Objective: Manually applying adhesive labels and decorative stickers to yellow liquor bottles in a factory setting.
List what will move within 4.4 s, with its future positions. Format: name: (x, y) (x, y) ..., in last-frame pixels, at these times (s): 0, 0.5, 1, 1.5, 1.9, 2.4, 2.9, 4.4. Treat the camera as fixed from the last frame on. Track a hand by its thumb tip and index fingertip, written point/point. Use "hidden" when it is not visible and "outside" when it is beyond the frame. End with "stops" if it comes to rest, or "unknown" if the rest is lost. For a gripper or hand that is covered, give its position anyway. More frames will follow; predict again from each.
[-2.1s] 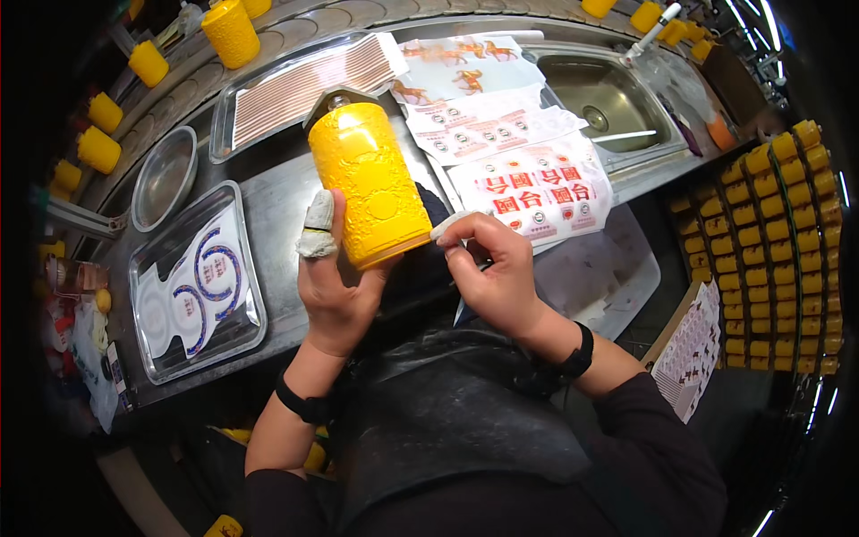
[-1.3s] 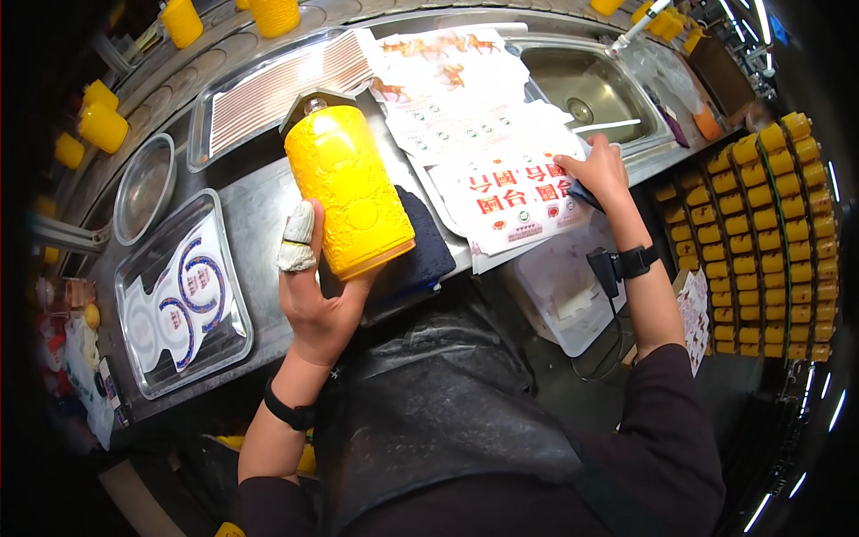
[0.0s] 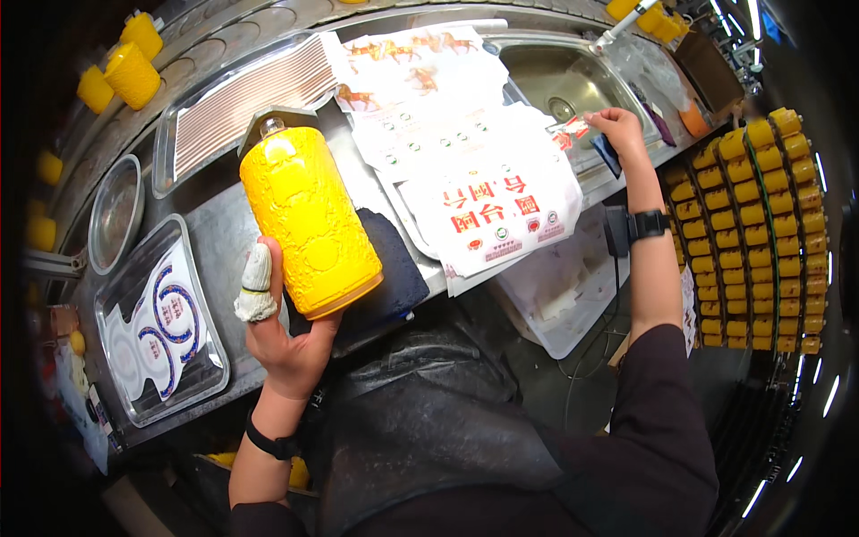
blue squeegee card: (607, 156) (574, 141) (574, 129) (398, 169) (361, 174) (375, 171) (360, 195) hidden
red Chinese character decal: (570, 130) (552, 109) (510, 76) (222, 196) (240, 202) (250, 197) (239, 195) (238, 181)
left hand: (333, 293)/(269, 245) (335, 329)/(248, 254) (367, 291)/(259, 202) (342, 310)/(248, 211) (302, 225)/(272, 199) (303, 228)/(273, 196) (307, 233)/(268, 196) (314, 243)/(267, 196)
right hand: (585, 116)/(592, 121) (556, 125)/(567, 120) (541, 69)/(548, 72) (294, 153)/(315, 143) (277, 157)/(290, 141) (295, 123)/(303, 114) (288, 163)/(300, 127) (301, 176)/(307, 132)

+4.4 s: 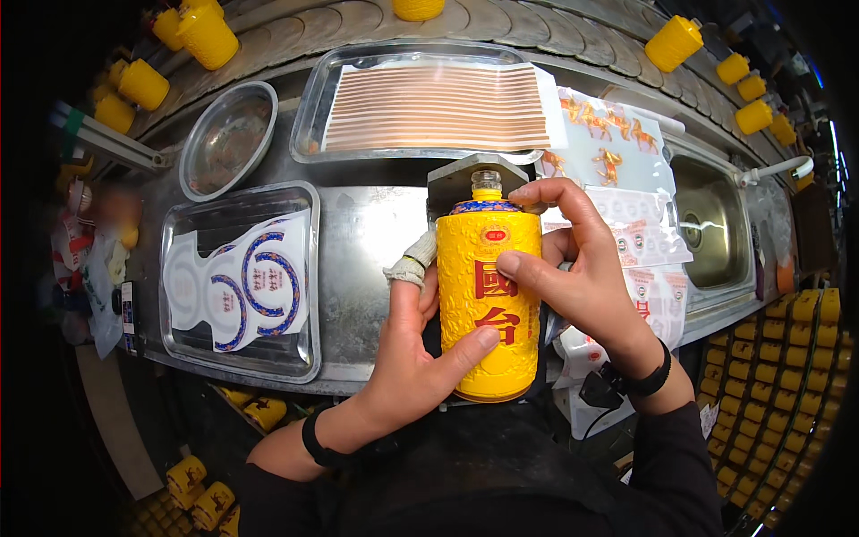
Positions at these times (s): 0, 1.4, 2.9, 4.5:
red Chinese character decal: (497, 301) (498, 292) (496, 286) (494, 280)
left hand: (492, 333)/(445, 242) (476, 266)/(452, 217) (479, 274)/(454, 225) (480, 308)/(448, 244)
right hand: (508, 262)/(521, 206) (527, 220)/(524, 195) (516, 260)/(542, 212) (516, 301)/(539, 241)

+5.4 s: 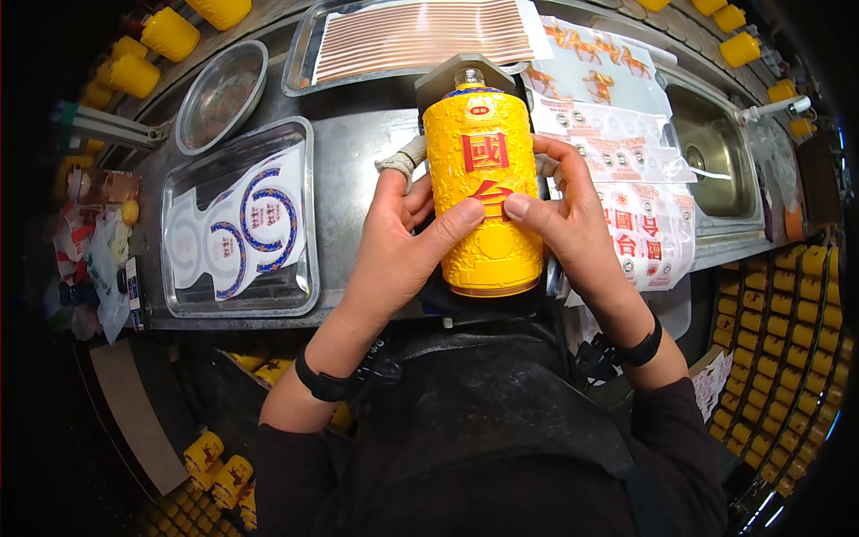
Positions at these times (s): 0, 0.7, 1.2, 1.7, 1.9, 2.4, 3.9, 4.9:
blue squeegee card: hidden (563, 271) (558, 275) (554, 268) (555, 272) (548, 242) (562, 275) (565, 256)
left hand: (480, 203)/(441, 150) (487, 176)/(449, 140) (481, 178)/(441, 139) (478, 181)/(440, 149) (480, 178)/(441, 148) (470, 156)/(442, 130) (470, 201)/(435, 147) (463, 167)/(429, 125)
right hand: (511, 195)/(532, 141) (528, 185)/(528, 148) (523, 196)/(527, 147) (520, 181)/(527, 144) (522, 187)/(526, 145) (506, 154)/(529, 119) (527, 196)/(532, 153) (520, 170)/(541, 127)

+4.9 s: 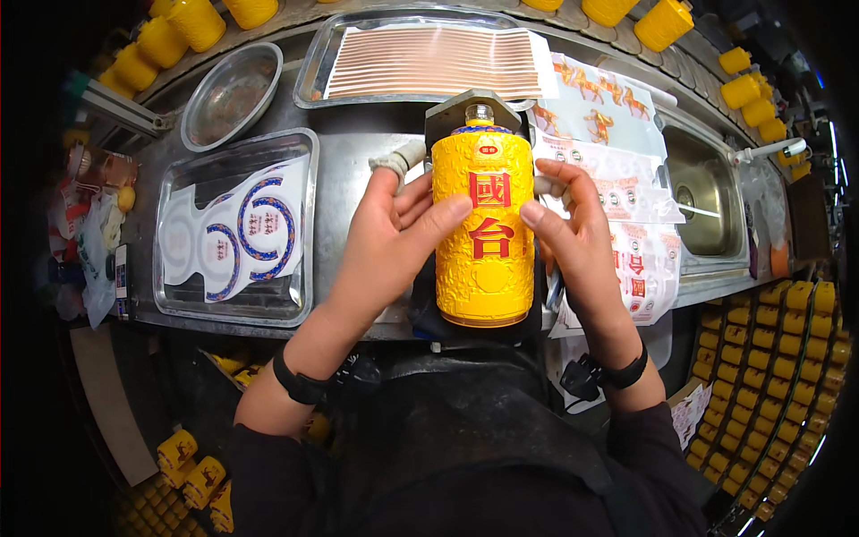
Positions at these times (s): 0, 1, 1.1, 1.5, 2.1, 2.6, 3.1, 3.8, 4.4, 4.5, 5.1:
blue squeegee card: (554, 290) (540, 246) (540, 246) (584, 168) (526, 76) (538, 113) (542, 129) (535, 224) (529, 288) (545, 260) (542, 249)
red Chinese character decal: (490, 211) (490, 217) (489, 217) (495, 215) (491, 215) (501, 215) (493, 216) (487, 208) (485, 212) (479, 211) (468, 209)
left hand: (467, 201)/(437, 154) (474, 147)/(457, 127) (473, 149)/(455, 128) (482, 243)/(439, 181) (490, 259)/(442, 182) (492, 255)/(443, 190) (491, 259)/(445, 197) (430, 234)/(419, 185) (470, 244)/(441, 186) (470, 244)/(439, 184) (463, 243)/(429, 182)
right hand: (520, 206)/(542, 165) (499, 160)/(515, 137) (500, 157)/(515, 135) (591, 146)/(576, 142) (518, 91)/(519, 62) (518, 118)/(506, 82) (531, 136)/(535, 105) (500, 274)/(486, 250) (520, 296)/(536, 267) (544, 252)/(562, 232) (556, 227)/(573, 218)

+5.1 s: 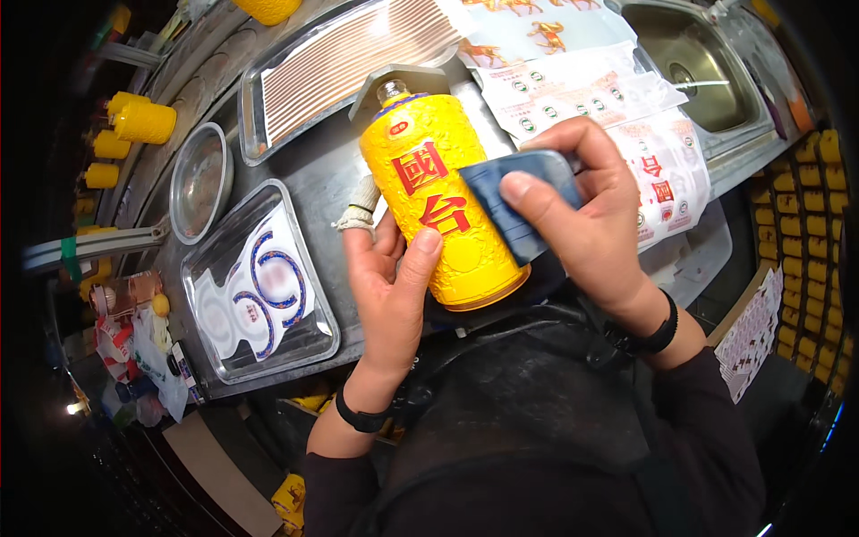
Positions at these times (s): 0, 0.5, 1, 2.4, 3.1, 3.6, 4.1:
blue squeegee card: (521, 201) (550, 171) (533, 245) (552, 272) (529, 260) (531, 262) (532, 267)
left hand: (434, 229)/(386, 180) (436, 231)/(390, 177) (431, 231)/(392, 185) (471, 247)/(464, 200) (447, 261)/(437, 209) (425, 250)/(422, 200) (417, 202)/(417, 161)
right hand: (525, 171)/(542, 154) (547, 150)/(543, 133) (479, 184)/(503, 183) (502, 225)/(507, 187) (487, 212)/(504, 172) stops

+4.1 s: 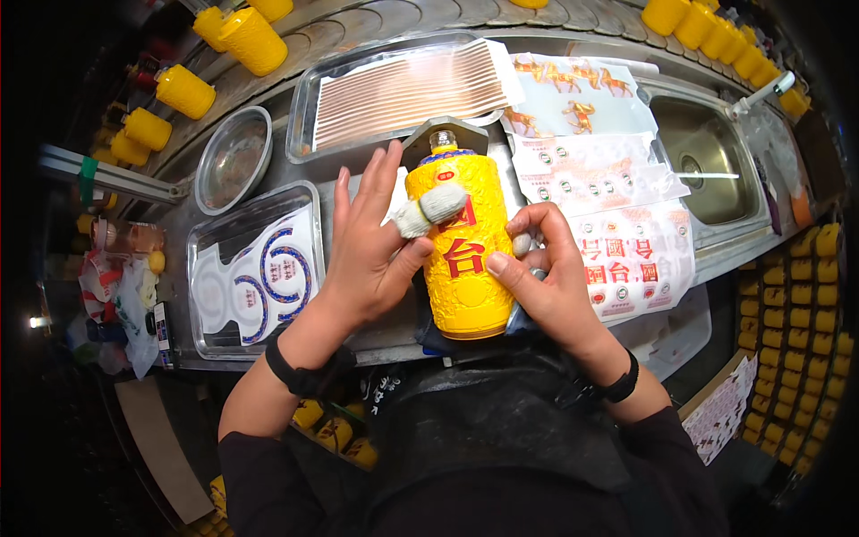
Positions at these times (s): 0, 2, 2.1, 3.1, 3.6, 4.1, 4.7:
blue squeegee card: (521, 314) (563, 236) (575, 234) (680, 221) (681, 208) (673, 200) (647, 190)
green emblem decal: (658, 181) hidden hidden (655, 177) (654, 177) (650, 172) (616, 158)
left hand: (437, 240)/(443, 205) (442, 283)/(408, 218) (440, 284)/(406, 220) (415, 281)/(399, 232) (413, 288)/(395, 237) (411, 291)/(391, 242) (399, 299)/(373, 249)
right hand: (494, 259)/(513, 229) (556, 224)/(565, 200) (570, 214)/(578, 192) (677, 184)/(681, 177) (670, 173)/(677, 174) (657, 163)/(667, 162) (618, 150)/(630, 147)

